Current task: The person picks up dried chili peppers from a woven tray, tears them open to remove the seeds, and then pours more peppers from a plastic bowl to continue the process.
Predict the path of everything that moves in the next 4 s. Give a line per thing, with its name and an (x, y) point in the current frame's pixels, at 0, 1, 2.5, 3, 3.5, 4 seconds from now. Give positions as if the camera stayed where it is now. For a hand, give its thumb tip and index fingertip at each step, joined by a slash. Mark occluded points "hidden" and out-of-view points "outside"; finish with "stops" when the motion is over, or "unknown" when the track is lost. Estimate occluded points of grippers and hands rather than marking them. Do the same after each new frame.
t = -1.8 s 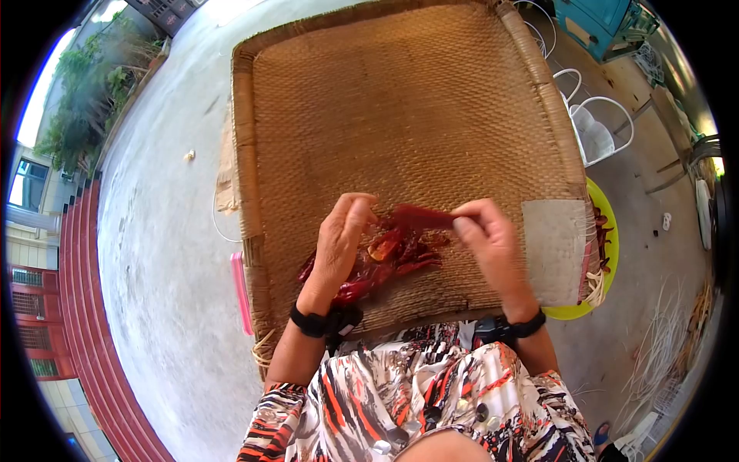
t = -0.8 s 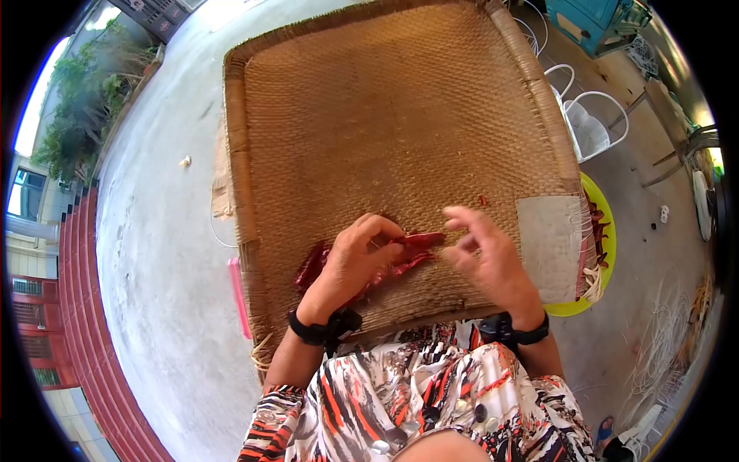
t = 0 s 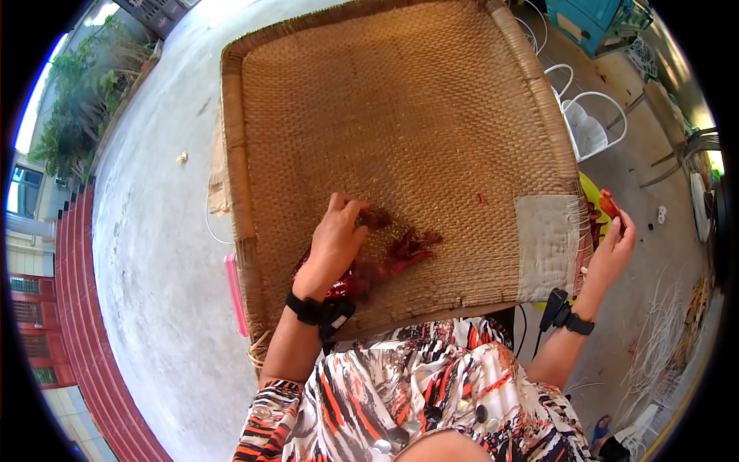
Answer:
dried red chili piece: hidden hidden (404, 231) (401, 233) (401, 230) (608, 205)
left hand: (363, 229)/(364, 213) (397, 252)/(394, 235) (388, 247)/(392, 227) (394, 236)/(394, 232) (393, 227)/(395, 226) (400, 270)/(394, 254)
right hand: (617, 218)/(622, 211) (447, 232)/(447, 231) (418, 234)/(421, 226) (409, 240)/(408, 224) (410, 236)/(410, 226) (608, 212)/(612, 206)

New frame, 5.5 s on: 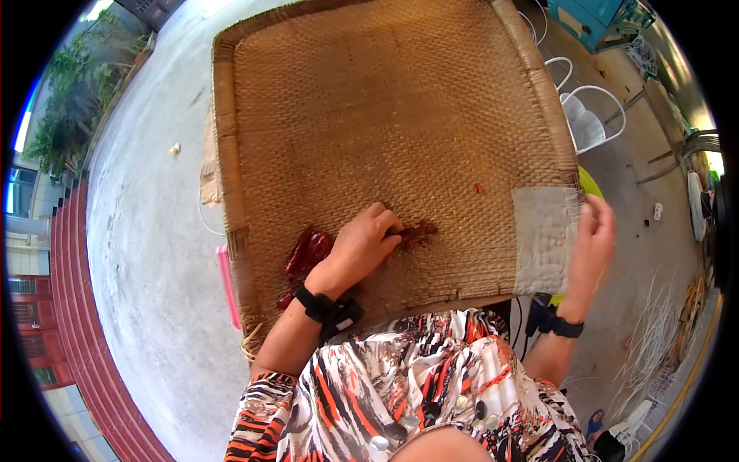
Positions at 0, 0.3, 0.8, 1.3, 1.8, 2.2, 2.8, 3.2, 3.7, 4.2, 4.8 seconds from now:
dried red chili piece: (396, 231) (392, 213) (371, 199) (384, 207) (385, 209) (385, 209) (400, 214) (455, 195) hidden hidden hidden
small red chili scrap: (478, 188) (478, 188) (478, 188) (478, 188) (478, 188) (478, 188) (478, 188) (478, 188) (478, 188) (479, 187) (422, 214)
left hand: (395, 240)/(396, 227) (391, 222)/(384, 219) (368, 206)/(368, 210) (382, 217)/(378, 218) (383, 217)/(379, 218) (386, 217)/(380, 217) (398, 234)/(394, 228) (375, 216)/(372, 207) (375, 217)/(376, 210) (372, 216)/(371, 210) (385, 236)/(385, 224)
right hand: (584, 208)/(589, 196) (436, 244)/(434, 222) (428, 236)/(423, 227) (432, 234)/(431, 229) (428, 230)/(423, 218) (430, 231)/(426, 223) (399, 230)/(402, 222) (456, 200)/(461, 197) (609, 214)/(618, 205) (478, 184)/(485, 181) (423, 216)/(428, 214)

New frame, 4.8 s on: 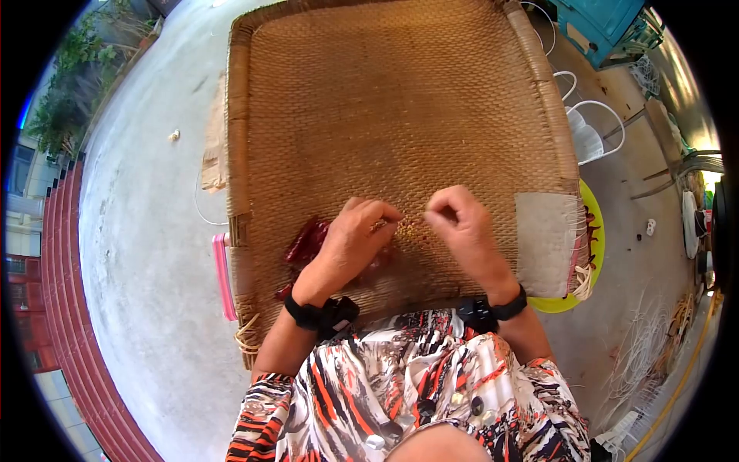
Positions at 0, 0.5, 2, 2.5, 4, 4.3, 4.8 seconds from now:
dried red chili: hidden hidden (392, 221) (556, 186) hidden hidden hidden
dried red chili: hidden hidden hidden (336, 267) (581, 179) hidden hidden
dried red chili: hidden hidden hidden hidden (314, 228) (316, 225) (409, 230)
left hand: (391, 229)/(392, 218) (378, 267)/(378, 249) (385, 220)/(382, 218) (334, 263)/(319, 248) (304, 248)/(295, 221) (309, 244)/(301, 224) (392, 252)/(394, 234)
right hand: (431, 212)/(436, 211) (592, 219)/(599, 211) (409, 220)/(411, 210) (567, 198)/(567, 196) (585, 206)/(577, 196) (608, 226)/(601, 213) (416, 236)/(415, 220)

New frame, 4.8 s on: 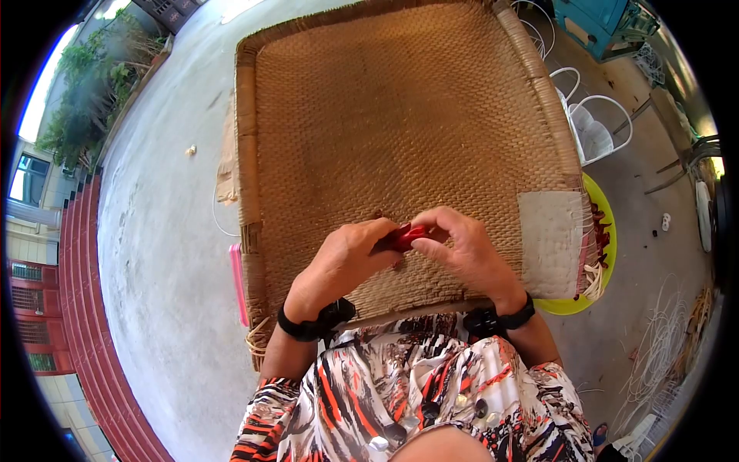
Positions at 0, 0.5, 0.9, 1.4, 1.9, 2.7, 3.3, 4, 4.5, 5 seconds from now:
dried red chili: (410, 236) (435, 236) (605, 203) hidden hidden hidden hidden hidden hidden hidden
dried red chili: (387, 241) (395, 237) (384, 226) (398, 230) (546, 183) hidden hidden hidden hidden hidden
dried red chili: (361, 246) (361, 246) (361, 246) (361, 246) (361, 246) (401, 238) (592, 185) hidden hidden hidden
dried red chili piece: hidden hidden hidden hidden hidden hidden (365, 253) (403, 247) (534, 186) hidden
left hand: (395, 258)/(396, 240) (397, 258)/(401, 235) (390, 231)/(391, 229) (410, 235)/(405, 229) (364, 229)/(354, 218) (384, 248)/(382, 237) (363, 265)/(359, 242) (401, 259)/(399, 242) (361, 234)/(357, 213) (374, 230)/(368, 223)
right hand: (416, 241)/(415, 225) (448, 229)/(442, 233) (608, 216)/(599, 203) (421, 252)/(415, 242) (549, 195)/(536, 191) (418, 237)/(416, 224) (592, 206)/(581, 198) (412, 252)/(410, 239) (546, 193)/(535, 186) (536, 199)/(526, 191)

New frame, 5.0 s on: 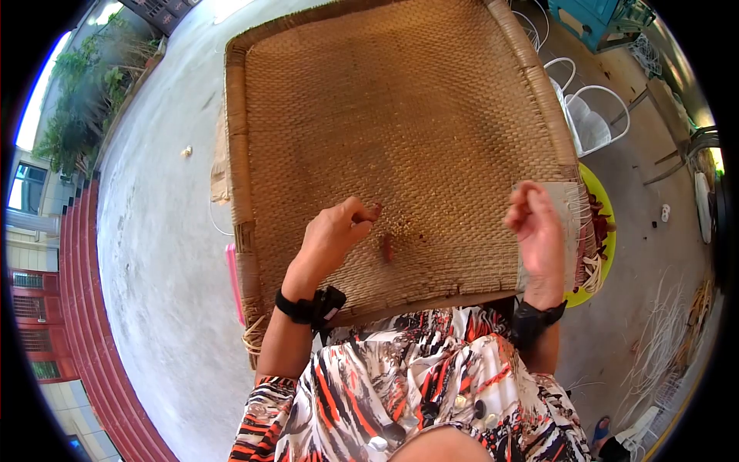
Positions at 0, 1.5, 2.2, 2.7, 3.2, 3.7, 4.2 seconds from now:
dried red chili piece: (387, 247) (409, 248) (567, 178) hidden hidden hidden hidden
dried red chili: (291, 291) (291, 291) (291, 291) (302, 280) (373, 221) (389, 194) (396, 190)
left hand: (367, 228)/(360, 221) (406, 258)/(397, 248) (305, 263)/(290, 249) (309, 289)/(295, 278) (387, 230)/(379, 220) (398, 198)/(402, 209) (380, 194)/(399, 198)
right hand: (533, 193)/(522, 184) (442, 230)/(436, 226) (569, 192)/(563, 184) (589, 202)/(582, 191) (425, 211)/(424, 205) (410, 198)/(412, 194) (430, 181)/(425, 177)

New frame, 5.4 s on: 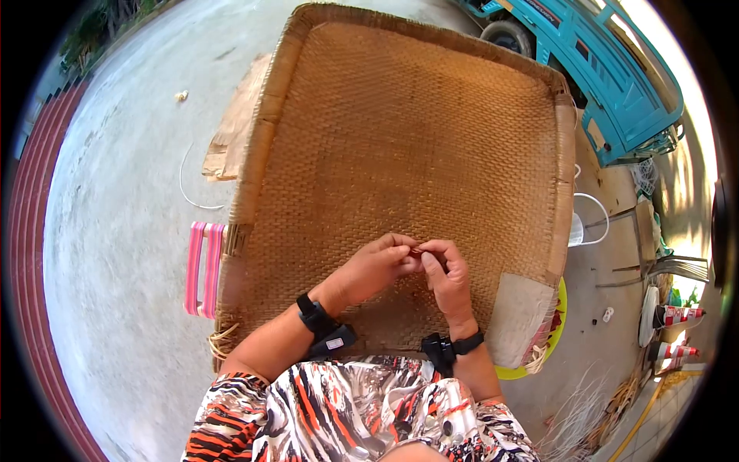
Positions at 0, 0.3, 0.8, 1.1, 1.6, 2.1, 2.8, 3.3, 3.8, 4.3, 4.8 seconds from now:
yellow-green plastic bowl: (555, 328) (555, 328) (555, 328) (555, 328) (555, 328) (555, 328) (607, 313) (587, 212) (524, 125) (542, 117) (632, 193)
heap of dried red chilies: (557, 320) (557, 320) (557, 320) (557, 320) (557, 320) (557, 320) (601, 310) (579, 195) (457, 161) (407, 205) (407, 205)
dried red chili: (420, 253) (420, 256) (478, 254) hidden hidden hidden hidden hidden hidden hidden hidden
left hand: (401, 242)/(415, 244) (406, 249)/(408, 258) (413, 255)/(414, 250) (417, 283)/(421, 269) (412, 277)/(419, 267) (410, 276)/(419, 265) (409, 275)/(419, 263) (409, 272)/(419, 255) (363, 214)/(343, 187) (360, 220)/(337, 191) (391, 238)/(387, 205)
right hand: (424, 255)/(423, 247) (430, 252)/(426, 250) (476, 254)/(476, 250) (574, 288)/(577, 283) (558, 330)/(569, 328) (527, 346)/(521, 340) (579, 350)/(583, 346) (588, 283)/(595, 266) (550, 237)/(574, 219) (561, 245)/(587, 228) (597, 274)/(611, 264)

